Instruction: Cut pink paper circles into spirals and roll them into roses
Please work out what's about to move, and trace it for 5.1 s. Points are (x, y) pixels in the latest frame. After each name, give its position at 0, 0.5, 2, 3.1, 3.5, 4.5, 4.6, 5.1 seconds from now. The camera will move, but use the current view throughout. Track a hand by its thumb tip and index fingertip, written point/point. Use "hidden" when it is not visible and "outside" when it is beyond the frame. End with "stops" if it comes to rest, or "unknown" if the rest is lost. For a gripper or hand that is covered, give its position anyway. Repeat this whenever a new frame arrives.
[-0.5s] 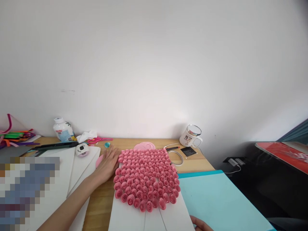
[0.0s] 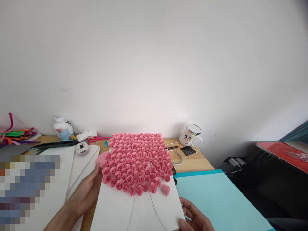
white board with pink paper roses: (137, 180) (133, 174) (142, 192) (142, 191) (143, 195) stops
single pink paper rose: (166, 190) (166, 190) (166, 190) (166, 190) (148, 180) (117, 161) (117, 161) hidden
left hand: (104, 161)/(117, 160) (106, 189)/(112, 168) (122, 206)/(126, 183) (120, 204)/(120, 194) (115, 186)/(114, 183) (120, 164)/(114, 180) stops

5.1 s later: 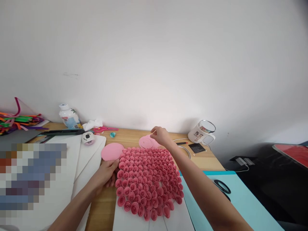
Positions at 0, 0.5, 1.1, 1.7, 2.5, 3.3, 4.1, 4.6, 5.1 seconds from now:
white board with pink paper roses: (149, 191) (149, 190) (146, 187) (139, 162) stops
pile of pink paper spirals: (149, 142) (147, 142) (151, 135) (178, 147) (177, 179) (174, 194) (178, 187) stops
pink paper spiral: hidden hidden hidden hidden hidden hidden (180, 184) (177, 174) (161, 158)
left hand: (126, 158)/(121, 171) (128, 170)/(118, 177) (126, 165)/(119, 171) (122, 144)/(118, 145) (119, 146)/(114, 148) (116, 166)/(112, 174) (141, 185)/(139, 196) (147, 169)/(145, 178) (160, 148)/(160, 144)
right hand: (149, 138)/(149, 134) (150, 140)/(153, 135) (151, 133)/(151, 132) (178, 147)/(175, 145) (179, 180)/(172, 168) (179, 195)/(178, 177) (191, 188)/(189, 187) (188, 166)/(189, 164) (166, 155)/(167, 156)

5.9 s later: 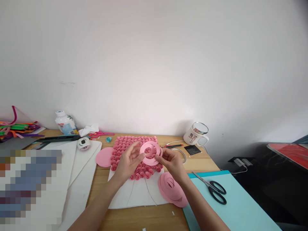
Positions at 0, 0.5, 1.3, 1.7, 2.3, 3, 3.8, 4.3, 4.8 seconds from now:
pink paper spiral: (151, 153) (145, 155) (130, 147) (129, 145) (146, 161) (144, 161) (143, 173) (143, 177) (144, 176)
left hand: (146, 154)/(143, 141) (143, 152)/(149, 152) (128, 141)/(129, 140) (126, 139)/(127, 138) (145, 153)/(148, 158) (143, 152)/(144, 159) (146, 156)/(142, 166) (148, 161)/(146, 165) (149, 161)/(146, 166)
right hand: (156, 157)/(156, 157) (159, 156)/(157, 146) (148, 190)/(142, 173) (147, 191)/(140, 176) (164, 145)/(153, 147) (148, 144)/(150, 141) (146, 163)/(147, 164) (148, 164)/(146, 165) (149, 163)/(147, 161)

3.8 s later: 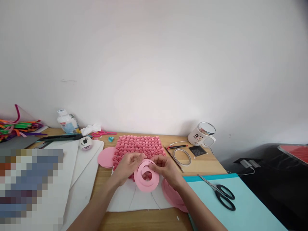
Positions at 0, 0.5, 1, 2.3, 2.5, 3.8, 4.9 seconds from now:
pink paper spiral: (146, 176) (147, 180) (148, 179) (145, 169) (146, 169) (156, 188) (151, 189)
left hand: (149, 158)/(145, 168) (152, 163)/(149, 167) (153, 163)/(150, 168) (142, 149)/(139, 150) (143, 150)/(139, 151) (151, 159)/(147, 167) (152, 161)/(148, 169)
right hand: (149, 165)/(150, 166) (151, 166)/(149, 167) (153, 165)/(151, 163) (153, 162)/(147, 161) (153, 162)/(147, 161) (160, 156)/(156, 158) (156, 164)/(154, 161)

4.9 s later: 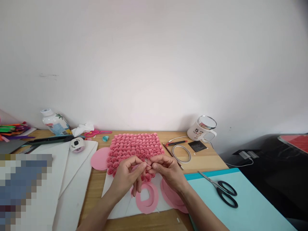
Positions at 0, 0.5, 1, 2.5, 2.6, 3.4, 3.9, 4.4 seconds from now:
left hand: (148, 163)/(144, 172) (151, 166)/(144, 173) (149, 164)/(144, 172) (150, 165)/(146, 170) (150, 165)/(146, 170) (149, 164)/(145, 169) (149, 167)/(145, 177) (152, 171)/(147, 182)
right hand: (152, 166)/(151, 163) (148, 174)/(150, 167) (149, 168)/(151, 163) (148, 167)/(152, 163) (147, 168)/(152, 163) (150, 166)/(151, 160) (148, 170)/(151, 164) (144, 178)/(148, 168)

